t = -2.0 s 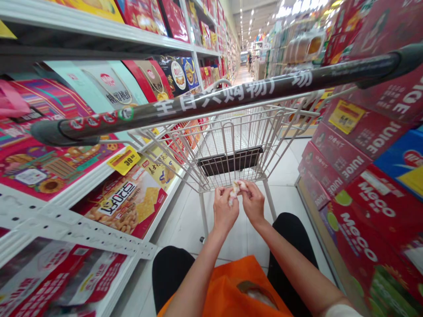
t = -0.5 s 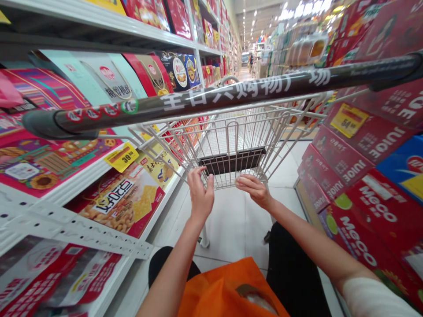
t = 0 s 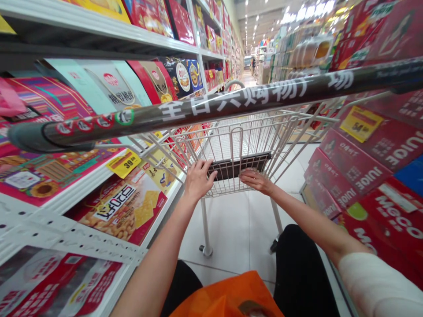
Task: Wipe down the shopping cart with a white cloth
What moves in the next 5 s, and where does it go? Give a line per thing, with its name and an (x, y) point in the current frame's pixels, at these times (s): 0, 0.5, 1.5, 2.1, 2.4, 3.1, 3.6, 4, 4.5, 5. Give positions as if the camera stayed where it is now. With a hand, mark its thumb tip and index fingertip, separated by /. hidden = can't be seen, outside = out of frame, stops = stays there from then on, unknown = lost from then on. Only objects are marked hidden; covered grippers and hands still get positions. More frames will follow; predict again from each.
white patterned cloth: (247, 173) (247, 174) (236, 169) (231, 171) (231, 186) (228, 181) (229, 195) (225, 204) (216, 200) (204, 197)
metal shopping cart: (237, 145) (238, 147) (238, 148) (238, 149) (237, 152) (236, 155) (234, 159) (232, 160) stops
left hand: (216, 171)/(213, 161) (217, 173)/(214, 162) (215, 170)/(215, 163) (217, 173)/(216, 165) (219, 178)/(218, 167) (224, 190)/(220, 176) (223, 197)/(219, 180) (223, 201)/(218, 183) (184, 212)/(183, 202) (188, 214)/(188, 192)
right hand: (247, 184)/(241, 183) (249, 183)/(241, 182) (238, 182)/(231, 180) (231, 183)/(224, 181) (233, 192)/(225, 193) (225, 197)/(219, 198) (224, 207)/(217, 211) (219, 212)/(212, 210) (215, 207)/(211, 216) (202, 213)/(196, 217)

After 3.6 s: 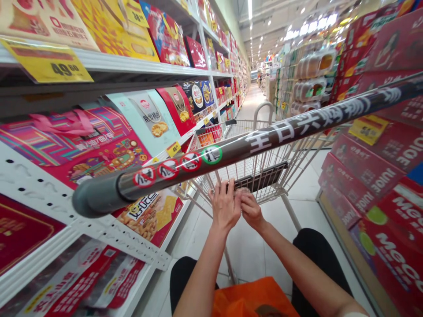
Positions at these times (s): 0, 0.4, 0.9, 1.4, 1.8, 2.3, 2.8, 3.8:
white patterned cloth: (243, 193) (239, 201) (231, 197) (221, 193) (222, 196) (225, 204) (223, 209) (213, 210)
metal shopping cart: (246, 160) (244, 161) (243, 159) (243, 160) (242, 163) (242, 163) (242, 165) (239, 165)
left hand: (237, 193)/(234, 179) (238, 196)/(233, 181) (207, 202)/(207, 194) (210, 205)/(209, 188) (203, 211)/(203, 201) (188, 189)/(187, 180) (187, 192)/(188, 185) (186, 188)/(192, 185)
right hand: (238, 203)/(233, 207) (234, 208)/(228, 205) (231, 203)/(227, 210) (220, 207)/(215, 209) (221, 208)/(218, 214) (226, 210)/(221, 216) (224, 212)/(218, 220) (214, 216)/(209, 222)

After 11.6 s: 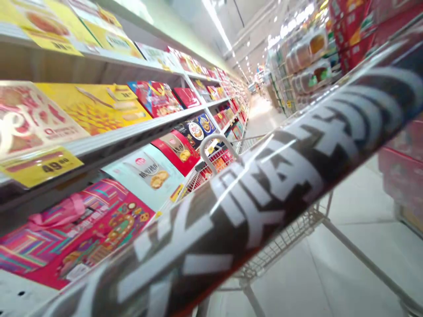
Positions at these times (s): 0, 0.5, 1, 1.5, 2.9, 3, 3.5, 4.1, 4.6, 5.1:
white patterned cloth: (312, 306) (295, 268) (275, 241) (268, 293) (283, 248) (270, 246) (273, 263) (290, 250) (293, 240) (309, 245)
metal shopping cart: hidden (254, 178) (258, 184) (258, 184) (261, 191) (260, 191) (259, 195) (253, 201) (249, 203) (247, 207)

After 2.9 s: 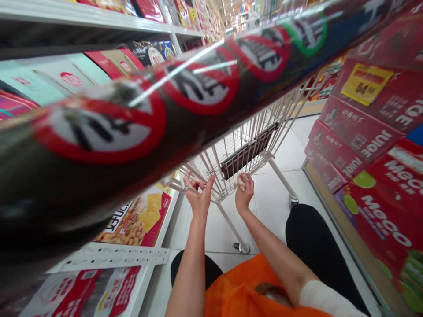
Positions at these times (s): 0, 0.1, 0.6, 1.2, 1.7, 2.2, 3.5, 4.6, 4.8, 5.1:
white patterned cloth: (241, 182) (232, 181) (233, 192) (246, 183) (250, 176) (259, 178) (226, 197) (235, 210) (234, 211) (234, 223)
metal shopping cart: (233, 141) (232, 141) (231, 143) (226, 148) (221, 149) (219, 153) (222, 150) (222, 141) stops
left hand: (212, 176)/(193, 169) (212, 176)/(193, 169) (209, 184)/(189, 174) (201, 192)/(183, 182) (192, 195)/(172, 186) (189, 193)/(171, 185) (191, 192)/(175, 183) (196, 191)/(180, 182) (196, 192)/(181, 182) (196, 194)/(183, 184)
right hand: (238, 185)/(237, 177) (232, 186)/(233, 177) (234, 195)/(228, 192) (245, 189)/(242, 184) (250, 182)/(245, 180) (259, 175)/(255, 175) (227, 194)/(228, 192) (234, 210)/(238, 195) (241, 210)/(238, 194) (230, 218)/(234, 207)

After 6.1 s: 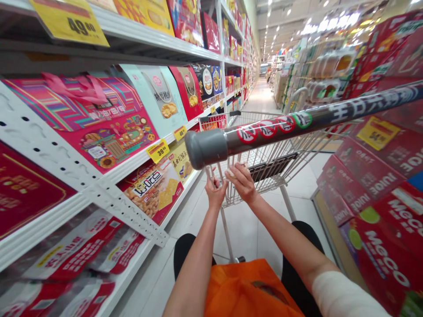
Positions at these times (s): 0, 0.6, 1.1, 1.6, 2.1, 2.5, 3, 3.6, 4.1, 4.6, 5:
white patterned cloth: (235, 172) (236, 158) (267, 144) (393, 83) (416, 70) (380, 82) (411, 54) (349, 103) (322, 125) (372, 113) (386, 122)
metal shopping cart: (251, 150) (253, 151) (252, 147) (251, 142) (254, 143) (269, 141) (250, 143) (239, 147) (243, 148) (239, 150) (237, 151)
right hand: (230, 181)/(226, 176) (231, 165)/(226, 161) (248, 161)/(240, 158) (376, 125)/(372, 96) (398, 89)/(385, 87) (377, 96)/(355, 88) outside/(405, 44) (311, 132)/(306, 132) (317, 129)/(312, 128) (392, 115)/(385, 103) (358, 136)/(360, 126)

